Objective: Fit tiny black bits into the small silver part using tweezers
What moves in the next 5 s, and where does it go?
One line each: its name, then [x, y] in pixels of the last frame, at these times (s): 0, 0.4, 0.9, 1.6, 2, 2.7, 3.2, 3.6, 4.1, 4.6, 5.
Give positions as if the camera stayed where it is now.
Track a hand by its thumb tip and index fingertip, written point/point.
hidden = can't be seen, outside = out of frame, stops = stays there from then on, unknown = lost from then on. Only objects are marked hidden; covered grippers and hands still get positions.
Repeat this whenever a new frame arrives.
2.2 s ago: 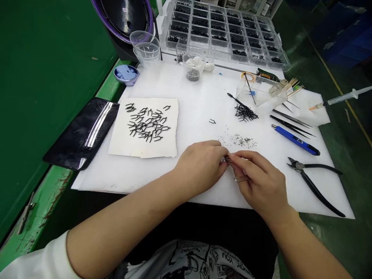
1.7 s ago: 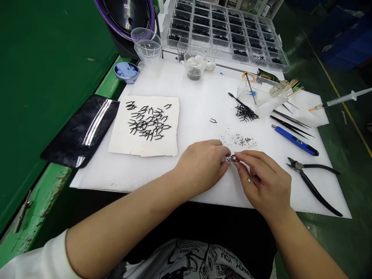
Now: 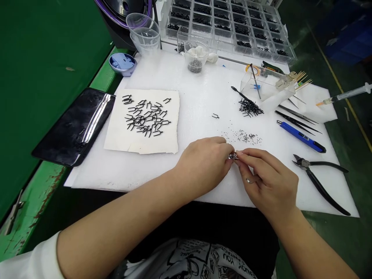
small silver block with holes: [231, 156] [232, 156] [232, 157] [232, 153] [239, 156] [239, 156] [239, 156] [235, 156] [234, 108] [244, 121] [244, 124]
small rounded silver cap: [235, 156] [237, 156] [249, 155] [288, 138] hidden hidden hidden hidden hidden hidden hidden
silver tweezers: [249, 181] [256, 180] [273, 179] [326, 162] [312, 145] [287, 113] [301, 111] [254, 136] [250, 142] [291, 123] [295, 127]
black U-shaped piece: [216, 116] [216, 116] [216, 116] [216, 116] [216, 116] [237, 101] [245, 113] [246, 117] [248, 122] [249, 126] [249, 129]
left hand: [230, 157]/[230, 157] [230, 158]/[231, 157] [229, 159]/[231, 157] [228, 157]/[231, 152] [217, 131]/[220, 124] [252, 94]/[255, 90] [250, 125]/[256, 110] [232, 160]/[236, 155] [233, 118]/[231, 112] [243, 127]/[247, 123] [243, 128]/[247, 126]
right hand: [241, 162]/[237, 156] [242, 161]/[240, 155] [253, 160]/[253, 153] [319, 141]/[308, 135] [312, 80]/[300, 102] [284, 90]/[250, 108] [275, 109]/[259, 120] [255, 149]/[260, 158] [259, 145]/[263, 151] [257, 129]/[252, 125] [254, 131]/[252, 125]

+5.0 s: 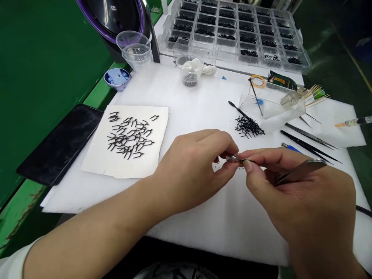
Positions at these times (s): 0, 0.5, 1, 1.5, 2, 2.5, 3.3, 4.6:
silver tweezers: [296, 173] [295, 172] [290, 175] [270, 163] [267, 159] [265, 160] [265, 158] [253, 155]
black U-shaped piece: [242, 160] [241, 160] [240, 160] [236, 155] stops
left hand: [232, 160]/[236, 160] [231, 161]/[234, 160] [229, 158]/[233, 158] [225, 157]/[229, 155] stops
right hand: [245, 166]/[242, 159] [246, 166]/[243, 159] [245, 170]/[241, 164] [239, 162]/[233, 159] stops

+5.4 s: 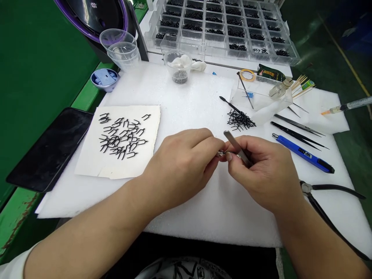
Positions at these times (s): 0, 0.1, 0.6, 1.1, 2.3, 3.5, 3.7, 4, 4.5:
small silver block with holes: [220, 153] [221, 154] [219, 152] [194, 134] hidden hidden hidden hidden hidden
small rounded silver cap: hidden hidden hidden hidden hidden hidden hidden [279, 161] [280, 152]
silver tweezers: [239, 150] [239, 150] [239, 152] [258, 136] [259, 133] [268, 132] [283, 132] [232, 194] [235, 186]
black U-shaped piece: [225, 153] [226, 153] [231, 149] [238, 145] [229, 132] [221, 135] [207, 129] [207, 126] [223, 142]
left hand: [215, 152]/[221, 151] [215, 153]/[221, 151] [213, 151]/[218, 150] [196, 137]/[196, 132] [230, 138]/[225, 144] [221, 142]/[215, 147] [207, 136]/[204, 141] [213, 134]/[203, 135] [226, 153]/[221, 147]
right hand: [230, 157]/[225, 159] [230, 157]/[224, 158] [231, 156]/[223, 157] [239, 144]/[234, 146] [234, 134]/[225, 134] [245, 133]/[234, 123] [262, 140]/[246, 152] [233, 190]/[223, 185] [273, 160]/[271, 149]

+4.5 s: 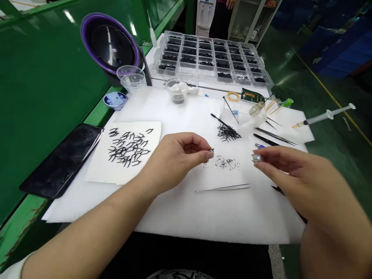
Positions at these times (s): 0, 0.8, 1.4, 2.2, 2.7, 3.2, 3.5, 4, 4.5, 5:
small rounded silver cap: [257, 157] [227, 157] [223, 160] [224, 163] [223, 162] [242, 155] [248, 149] [247, 155] stops
black U-shaped piece: [212, 150] [216, 156] [215, 158] hidden hidden [210, 150] [199, 133] [207, 149] [212, 155] [217, 156]
left hand: [214, 159]/[210, 154] [208, 157]/[215, 161] [208, 156]/[217, 162] [208, 161]/[218, 160] [207, 163]/[222, 162] [200, 154]/[213, 150] [201, 138]/[199, 132] [211, 153]/[207, 150] [218, 161]/[210, 161] [222, 160]/[216, 163]
right hand: [252, 164]/[250, 155] [223, 165]/[227, 150] [221, 168]/[223, 153] [220, 173]/[222, 155] [221, 172]/[223, 156] [237, 162]/[241, 146] [249, 154]/[248, 150] [249, 155]/[245, 149] [221, 163]/[220, 168] [221, 165]/[221, 171]

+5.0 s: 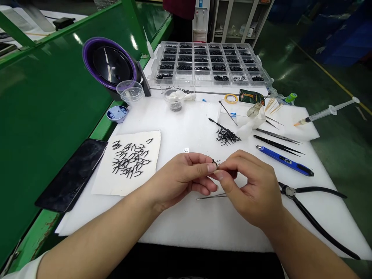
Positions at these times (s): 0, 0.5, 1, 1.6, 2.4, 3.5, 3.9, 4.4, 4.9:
small silver block with holes: [186, 150] [186, 150] [186, 150] [186, 150] [185, 148] [206, 184] stops
silver tweezers: [217, 196] [217, 196] [224, 197] [224, 183] [250, 146] [240, 151] stops
black U-shaped piece: [214, 164] [219, 168] [153, 156] [138, 171] hidden hidden hidden hidden hidden
left hand: [220, 168]/[214, 171] [227, 170]/[220, 174] [151, 161]/[150, 163] [140, 172]/[145, 172] [186, 155]/[189, 149] [199, 184]/[198, 189] [199, 184]/[198, 189] [200, 184]/[199, 187] [200, 183]/[200, 185]
right hand: [219, 172]/[220, 179] [218, 176]/[226, 186] [228, 193]/[232, 196] [234, 194]/[233, 194] [239, 156]/[239, 154] [218, 161]/[220, 158] stops

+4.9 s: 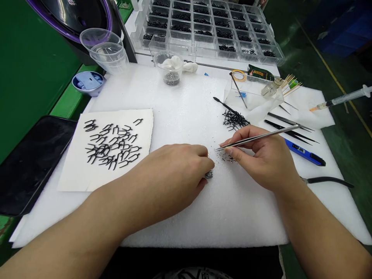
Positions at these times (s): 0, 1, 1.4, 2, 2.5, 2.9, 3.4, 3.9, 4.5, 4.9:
small silver block with holes: [209, 174] [206, 153] [209, 155] [208, 155] [207, 154] [208, 152] [206, 148] [205, 143] [205, 149] [207, 159]
silver tweezers: [259, 137] [285, 155] [282, 159] [281, 156] [282, 159] [279, 175] [287, 171] [258, 172] [281, 175] [281, 179]
left hand: [205, 175]/[204, 177] [205, 159]/[206, 155] [208, 159]/[210, 156] [208, 160]/[209, 156] [208, 157]/[213, 156] [209, 153]/[217, 154] [205, 149]/[211, 147] [205, 150]/[209, 143] [205, 155]/[208, 151] [207, 163]/[211, 160]
right hand: [226, 149]/[229, 146] [235, 159]/[245, 154] [230, 162]/[235, 158] [229, 161]/[232, 156] [229, 165]/[231, 157] [231, 167]/[228, 165] [230, 172]/[230, 166] [223, 174]/[218, 173] [229, 173]/[229, 169] [230, 172]/[230, 167]

